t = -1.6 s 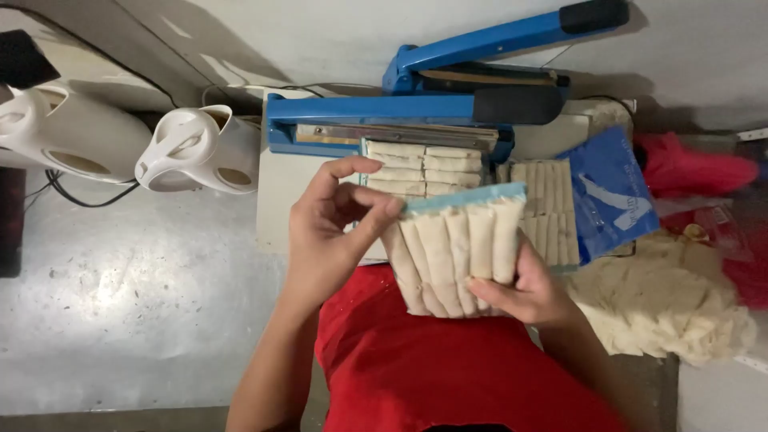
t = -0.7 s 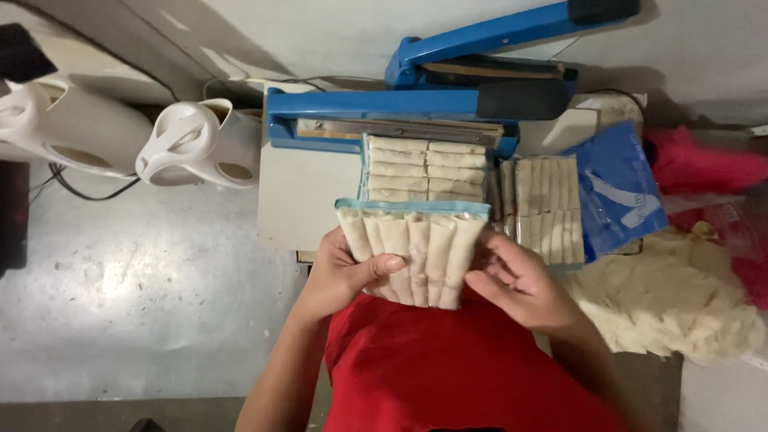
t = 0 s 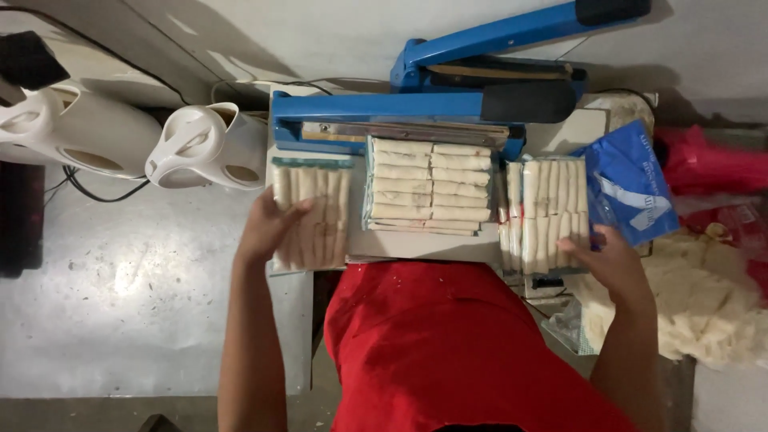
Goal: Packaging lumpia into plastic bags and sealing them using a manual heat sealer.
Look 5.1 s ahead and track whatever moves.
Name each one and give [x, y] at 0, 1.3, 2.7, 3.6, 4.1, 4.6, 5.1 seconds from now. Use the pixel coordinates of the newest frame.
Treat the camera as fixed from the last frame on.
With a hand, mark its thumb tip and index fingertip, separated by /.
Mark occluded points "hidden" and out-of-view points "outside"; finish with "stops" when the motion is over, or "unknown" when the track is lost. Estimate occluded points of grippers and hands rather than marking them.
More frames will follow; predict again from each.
clear plastic bag of lumpia: [311, 214] [327, 201] stops
clear plastic bag of lumpia: [554, 215] [468, 202] [527, 180] [497, 207] [511, 204] [446, 205] [441, 180]
left hand: [312, 203]/[304, 194] [461, 225]/[451, 182] [508, 198]/[520, 183] [479, 215]/[482, 185] [481, 199]/[481, 187] [438, 146]/[427, 144] [487, 189]/[478, 140]
right hand: [560, 239]/[575, 234] [481, 222]/[492, 182] [545, 168]/[539, 172] [502, 220]/[517, 187] [526, 199]/[530, 185] [469, 145]/[475, 145] [468, 130]/[483, 113]

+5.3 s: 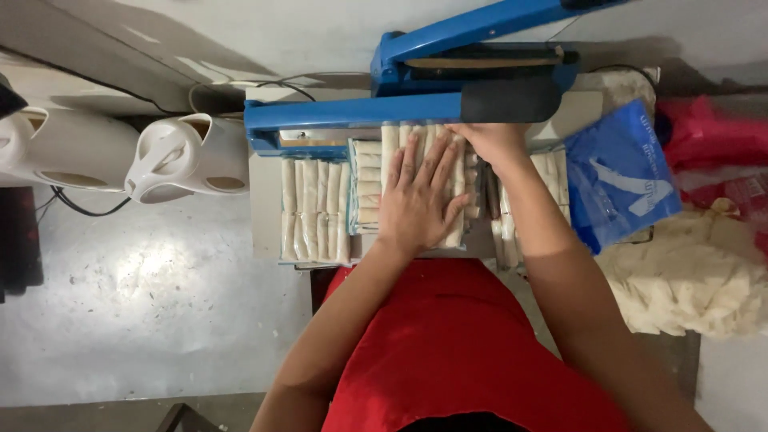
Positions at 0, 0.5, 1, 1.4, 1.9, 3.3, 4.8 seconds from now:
blue heat sealer with black-grip lever: [390, 118] [390, 118] [384, 120] [376, 117] [375, 116] [375, 116] [382, 114]
left hand: [472, 197]/[457, 142] [471, 199]/[457, 142] [470, 198]/[455, 143] [470, 188]/[458, 138] [472, 179]/[458, 130] [473, 183]/[458, 132] [462, 200]/[443, 146]
right hand: [454, 116]/[463, 107] [531, 33]/[518, 55] [469, 49]/[483, 75] [455, 52]/[468, 77] [446, 52]/[475, 89] [465, 57]/[475, 82] [472, 59]/[486, 87]

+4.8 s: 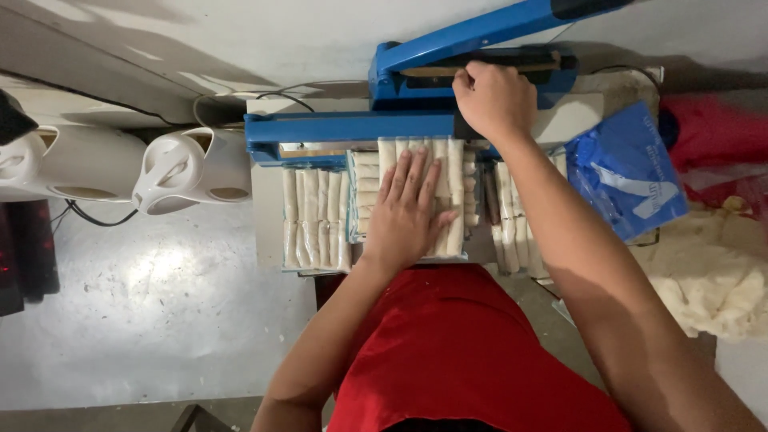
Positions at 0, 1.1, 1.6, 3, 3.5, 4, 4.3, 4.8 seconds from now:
clear plastic bag of lumpia: [421, 198] [417, 212] [416, 230] [308, 249] [320, 220] [311, 234] stops
clear plastic bag of lumpia: [528, 214] [528, 214] [528, 214] [538, 211] [538, 214] [515, 260] [464, 232] [436, 212]
left hand: [458, 213]/[438, 160] [427, 250]/[446, 229] [405, 250]/[394, 227] [292, 247]/[290, 209] [311, 202]/[279, 180] [496, 336]/[493, 243] [449, 295]/[436, 267] [418, 265]/[410, 217]
right hand: [467, 73]/[481, 100] [488, 179]/[487, 179] [420, 242]/[432, 204] [546, 255]/[570, 245] [540, 255]/[568, 259] [518, 298]/[507, 263] [486, 286]/[486, 231] [449, 248]/[422, 235]

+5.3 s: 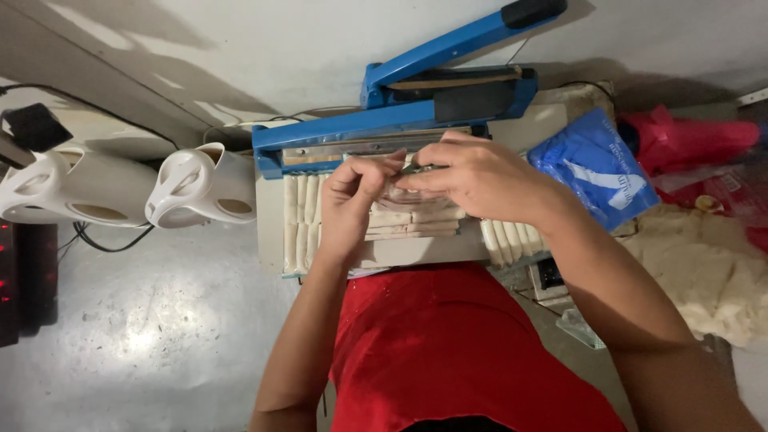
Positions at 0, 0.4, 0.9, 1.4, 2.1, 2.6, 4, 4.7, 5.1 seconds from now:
clear plastic bag of lumpia: [414, 182] [449, 183] [451, 190] [442, 193] [444, 183] [446, 175] [438, 195] [422, 210] [417, 187]
left hand: [383, 167]/[393, 174] [437, 196]/[446, 180] [441, 201]/[447, 181] [442, 208]/[431, 202] [440, 200]/[441, 194] [444, 193]/[445, 187] [426, 202]/[418, 186] [406, 157]/[385, 156] [448, 186]/[430, 146]
right hand: [425, 191]/[407, 188] [476, 179]/[469, 175] [480, 195]/[478, 190] [459, 213]/[445, 199] [458, 194]/[447, 193] [456, 187]/[453, 187] [462, 198]/[466, 185] [433, 155]/[436, 152] [432, 134]/[434, 136]

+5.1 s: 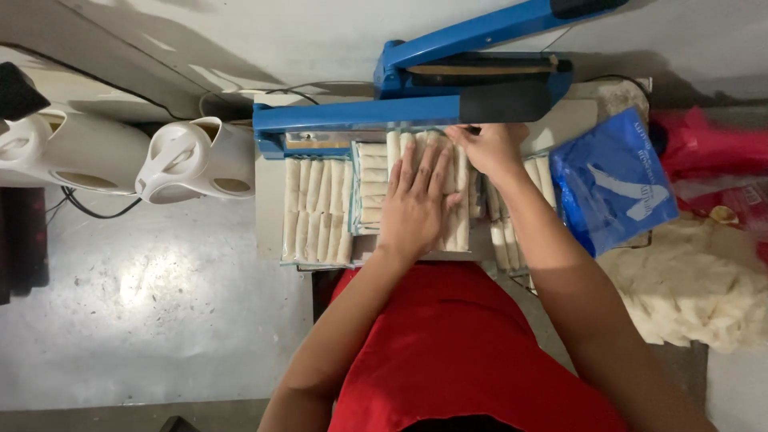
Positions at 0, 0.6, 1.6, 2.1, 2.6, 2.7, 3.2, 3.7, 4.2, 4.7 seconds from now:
blue heat sealer with black-grip lever: [391, 120] [391, 120] [383, 120] [376, 114] stops
left hand: [463, 193]/[448, 147] [467, 198]/[453, 144] [470, 197]/[451, 144] [470, 194]/[451, 141] [473, 224]/[455, 165] [472, 240]/[454, 171] [438, 209]/[454, 175] [441, 204]/[455, 173] [436, 204]/[455, 174] [433, 210]/[455, 175]
right hand: [449, 127]/[451, 128] [445, 114]/[469, 102] [461, 56]/[471, 66] [450, 56]/[469, 85] [449, 56]/[467, 99] [447, 54]/[466, 100] [453, 61]/[464, 90] [460, 64]/[466, 88] stops

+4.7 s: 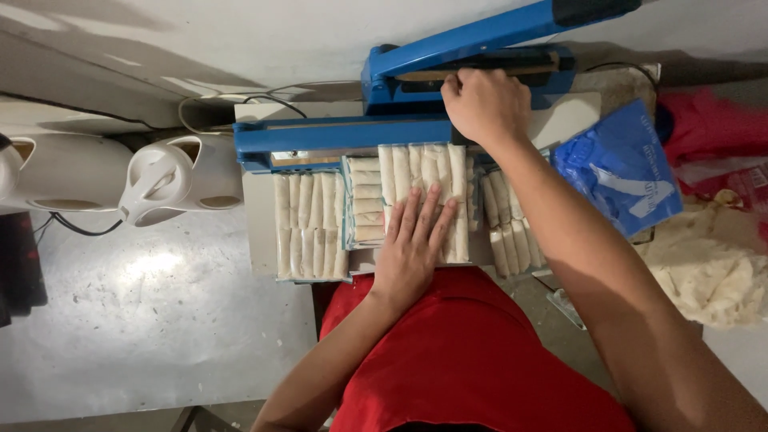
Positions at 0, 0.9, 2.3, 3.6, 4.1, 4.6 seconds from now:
clear plastic bag of lumpia: [424, 204] [426, 212] [426, 238] [420, 333] [427, 351] [438, 327]
blue heat sealer with black-grip lever: [368, 137] [373, 140] [380, 153] stops
left hand: [432, 234]/[454, 201] [475, 224]/[457, 169] [367, 242]/[361, 224] [405, 299]/[384, 250] [408, 319]/[389, 260] [344, 282]/[393, 263]
right hand: [455, 77]/[463, 103] [458, 83]/[466, 100] [432, 265]/[446, 209] [447, 359]/[443, 300] [453, 379]/[453, 316] [459, 375]/[462, 308]

